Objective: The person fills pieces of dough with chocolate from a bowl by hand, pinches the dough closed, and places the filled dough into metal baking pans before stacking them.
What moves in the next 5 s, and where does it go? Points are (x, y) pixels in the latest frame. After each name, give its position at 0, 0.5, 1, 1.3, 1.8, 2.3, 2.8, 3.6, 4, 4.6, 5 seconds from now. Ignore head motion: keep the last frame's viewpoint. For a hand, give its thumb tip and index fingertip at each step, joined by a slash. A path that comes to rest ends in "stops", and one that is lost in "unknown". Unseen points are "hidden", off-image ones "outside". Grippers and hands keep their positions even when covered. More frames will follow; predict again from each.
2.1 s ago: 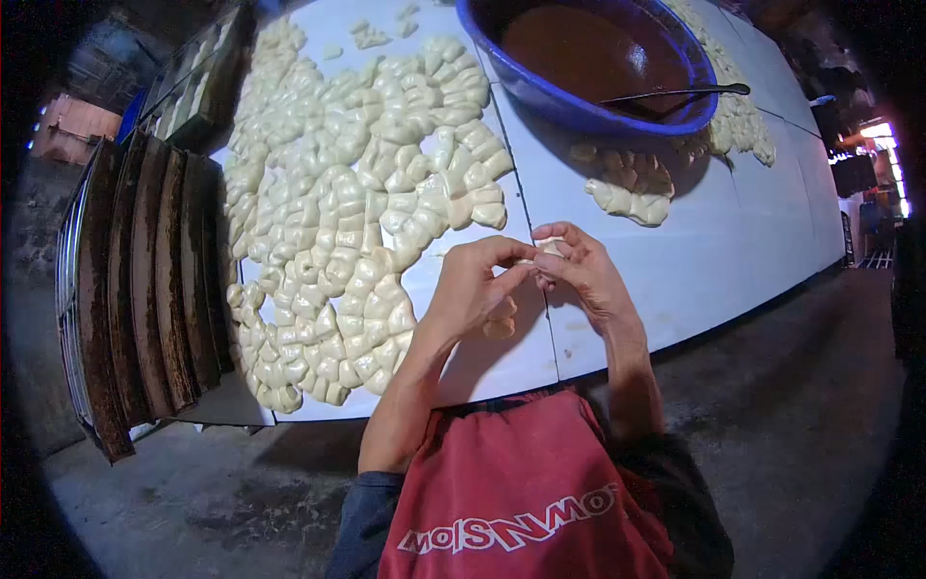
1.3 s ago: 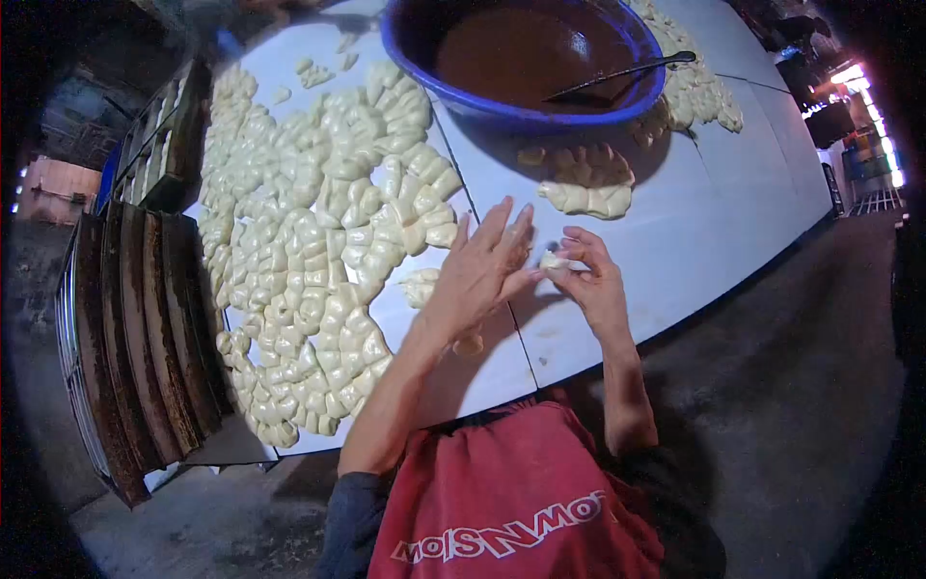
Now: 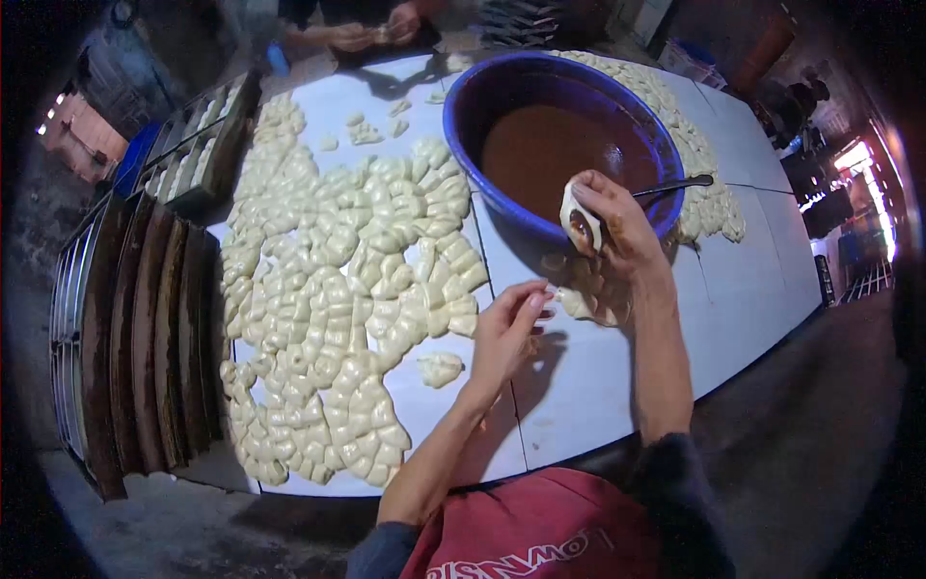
pale dough piece: (580, 220) (513, 329) (487, 348) (507, 348) (483, 378) (493, 420) (476, 427) stops
pale dough piece: (440, 369) (440, 369) (440, 369) (440, 369) (440, 369) (440, 369) (440, 368) (463, 368) (469, 356) (502, 346) (535, 332)
left hand: (539, 295)/(543, 285) (492, 332)/(497, 322) (480, 331)/(485, 325) (496, 354)/(501, 338) (483, 373)/(485, 369) (476, 435)/(481, 408) (436, 417)/(410, 382) (445, 386)/(445, 373) (448, 377)/(455, 350) (492, 382)/(466, 330) (529, 346)/(497, 291)
right hand: (578, 188)/(572, 193) (510, 350)/(517, 319) (496, 369)/(490, 341) (510, 351)/(513, 337) (490, 379)/(498, 359) (505, 420)/(501, 412) (460, 380)/(463, 364) (460, 376)/(461, 362) (459, 363)/(460, 354) (507, 349)/(499, 328) (531, 336)/(538, 328)

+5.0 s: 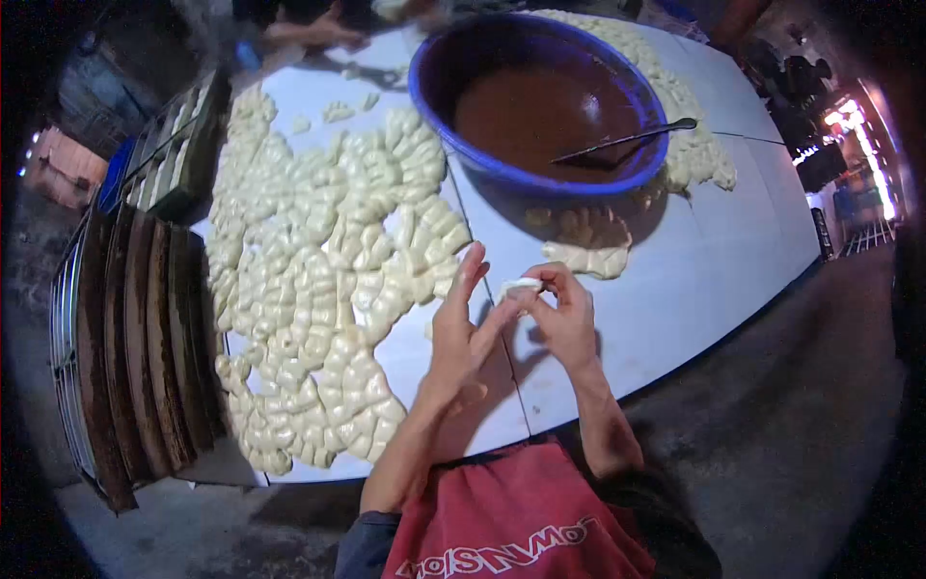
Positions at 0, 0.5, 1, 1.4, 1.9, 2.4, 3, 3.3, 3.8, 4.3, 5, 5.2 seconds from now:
pale dough piece: (522, 288) (539, 149) (538, 155) (524, 149) (454, 293) (438, 320) (451, 333) (461, 355) (462, 384) (467, 374) stops
pale dough piece: hidden (435, 330) (435, 330) (435, 330) (435, 330) (435, 330) (435, 330) (435, 330) (435, 330) (439, 323) (512, 313) (493, 318)
left hand: (514, 301)/(475, 247) (548, 263)/(534, 233) (505, 288)/(503, 272) (506, 270)/(507, 253) (438, 298)/(446, 287) (428, 302)/(435, 295) (442, 335)/(451, 320) (445, 365)/(440, 345) (454, 415)/(447, 377) (430, 377)/(404, 341) (510, 317)/(507, 308) (475, 329)/(469, 291)
right hand: (517, 291)/(523, 282) (541, 138)/(537, 137) (527, 141)/(521, 150) (518, 115)/(513, 124) (465, 315)/(462, 271) (454, 346)/(445, 324) (449, 311)/(457, 308) (467, 365)/(463, 348) (470, 385)/(464, 376) (438, 331)/(436, 315) (531, 303)/(527, 295) (485, 314)/(479, 312)

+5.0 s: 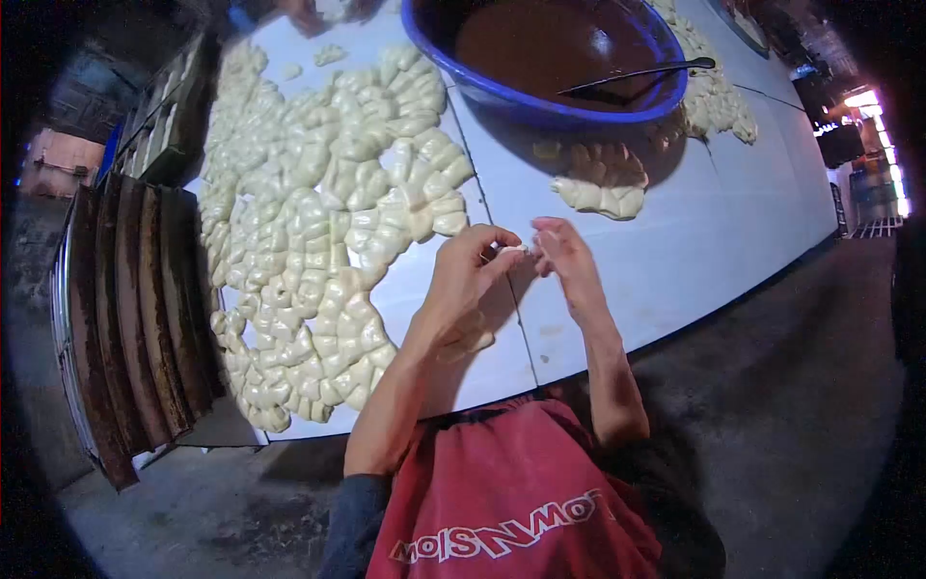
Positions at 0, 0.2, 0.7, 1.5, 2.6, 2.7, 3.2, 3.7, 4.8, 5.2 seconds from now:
pale dough piece: (518, 252) (496, 256) (447, 279) (468, 260) (557, 76) (559, 86) (490, 221) (461, 250) (491, 328) (496, 319)
left hand: (516, 255)/(512, 245) (476, 267)/(469, 225) (419, 292)/(425, 273) (443, 255)/(459, 251) (504, 222)/(504, 209) (517, 188)/(522, 176) (464, 225)/(472, 216) (449, 234)/(455, 226) (471, 317)/(469, 301) (414, 264)/(411, 238)
right hand: (539, 240)/(534, 232) (488, 251)/(482, 250) (434, 292)/(437, 285) (475, 259)/(472, 242) (539, 53)/(538, 63) (551, 41)/(548, 50) (486, 254)/(492, 204) (474, 270)/(463, 239) (498, 326)/(503, 315) (442, 230)/(453, 201)

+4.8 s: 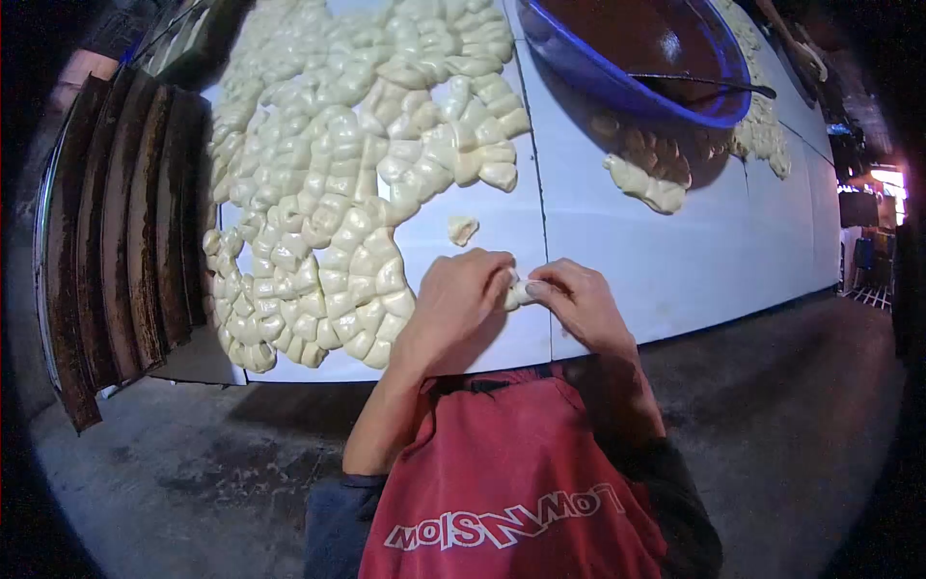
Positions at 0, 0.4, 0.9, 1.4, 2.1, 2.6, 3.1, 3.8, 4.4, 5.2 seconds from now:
pale dough piece: (498, 175) (493, 170) (617, 204) (592, 189) (608, 72) (627, 85) (536, 151) (529, 173) (527, 230) (527, 265)
left hand: (511, 275)/(509, 258) (462, 206)/(462, 177) (513, 174)/(514, 142) (601, 159)/(576, 122) (578, 182)/(571, 168) (590, 104)/(610, 113) (504, 149)/(513, 146) (527, 170)/(521, 160) (518, 222)/(526, 216) (515, 313)/(504, 252)
right hand: (533, 291)/(537, 280) (492, 178)/(509, 150) (627, 206)/(621, 179) (585, 199)/(599, 180) (606, 64)/(609, 62) (641, 46)/(631, 45) (530, 182)/(544, 130) (536, 198)/(538, 166) (530, 229)/(533, 205) (535, 251)/(538, 229)

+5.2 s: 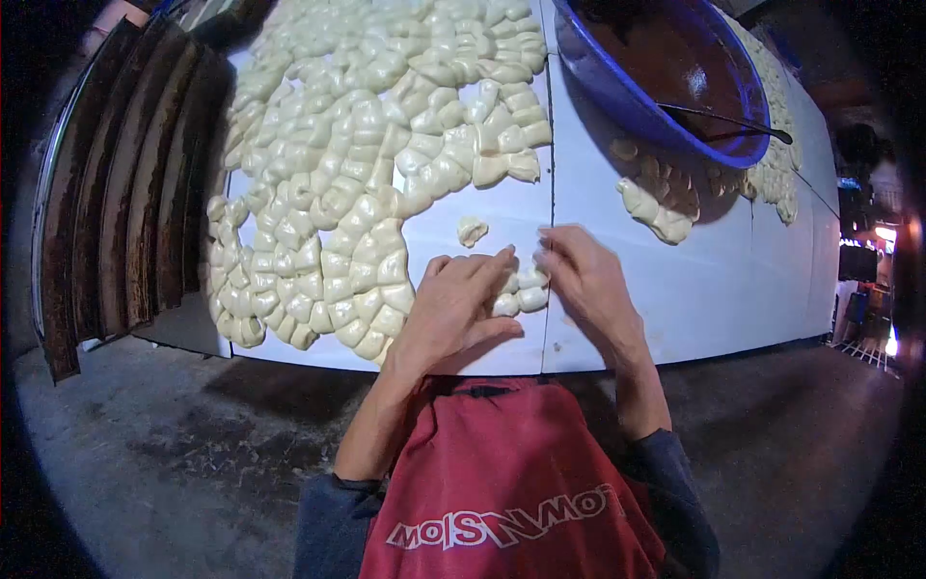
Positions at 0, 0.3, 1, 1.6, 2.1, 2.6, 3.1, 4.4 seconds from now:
pale dough piece: (522, 166) (511, 155) (561, 193) (606, 218) (685, 93) (664, 102) (644, 162) (578, 220)
left hand: (515, 321)/(512, 259) (501, 198)/(501, 171) (519, 199)/(507, 162) (598, 195)/(584, 154) (650, 204)/(627, 155) (622, 195)/(614, 178) (611, 144)/(623, 148) (585, 208)/(595, 200)
right hand: (542, 262)/(547, 241) (521, 166)/(528, 144) (555, 188)/(552, 189) (600, 225)/(605, 213) (711, 74)/(698, 77) (667, 79)/(661, 91) (680, 132)/(669, 133) (586, 201)/(603, 203)

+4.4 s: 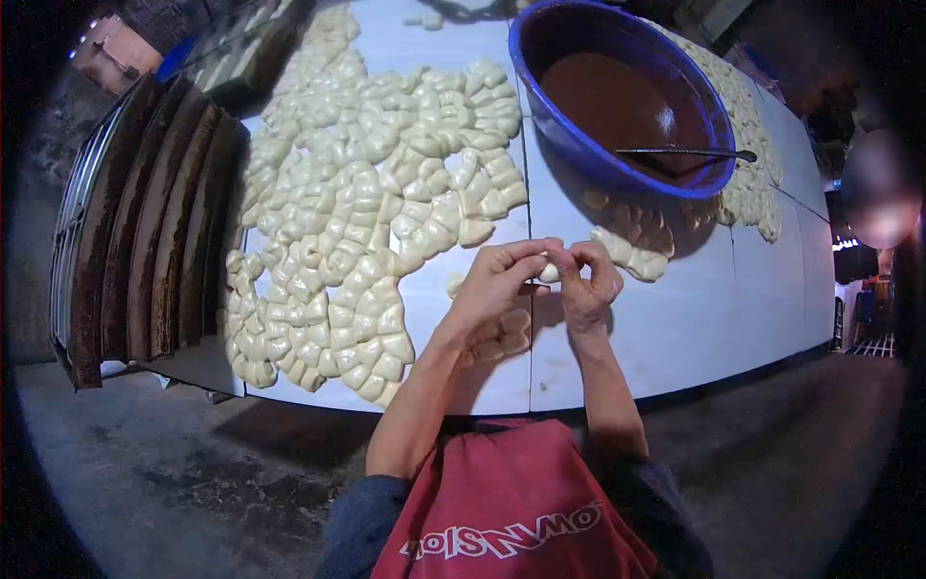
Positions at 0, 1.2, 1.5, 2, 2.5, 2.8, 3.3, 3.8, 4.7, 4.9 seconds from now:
pale dough piece: (548, 269) (541, 331) stops
pale dough piece: (475, 232) (458, 222) (543, 260) (568, 242) (627, 130) (611, 151) (610, 180) (517, 224) (528, 266) (528, 278)
left hand: (547, 258)/(558, 250) (443, 232)/(445, 212) (483, 243)/(475, 215) (556, 231)/(531, 180) (589, 246)/(581, 219) (570, 245)/(565, 232) (585, 187)/(606, 192) (511, 220)/(517, 213) (524, 264)/(537, 249) (534, 275)/(537, 265)
right hand: (551, 252)/(567, 251) (467, 239)/(470, 215) (542, 256)/(543, 230) (561, 243)/(573, 228) (630, 115)/(626, 121) (609, 152)/(608, 157) (630, 142)/(621, 142) (526, 242)/(527, 219) (531, 256)/(544, 252) (537, 263)/(545, 256)

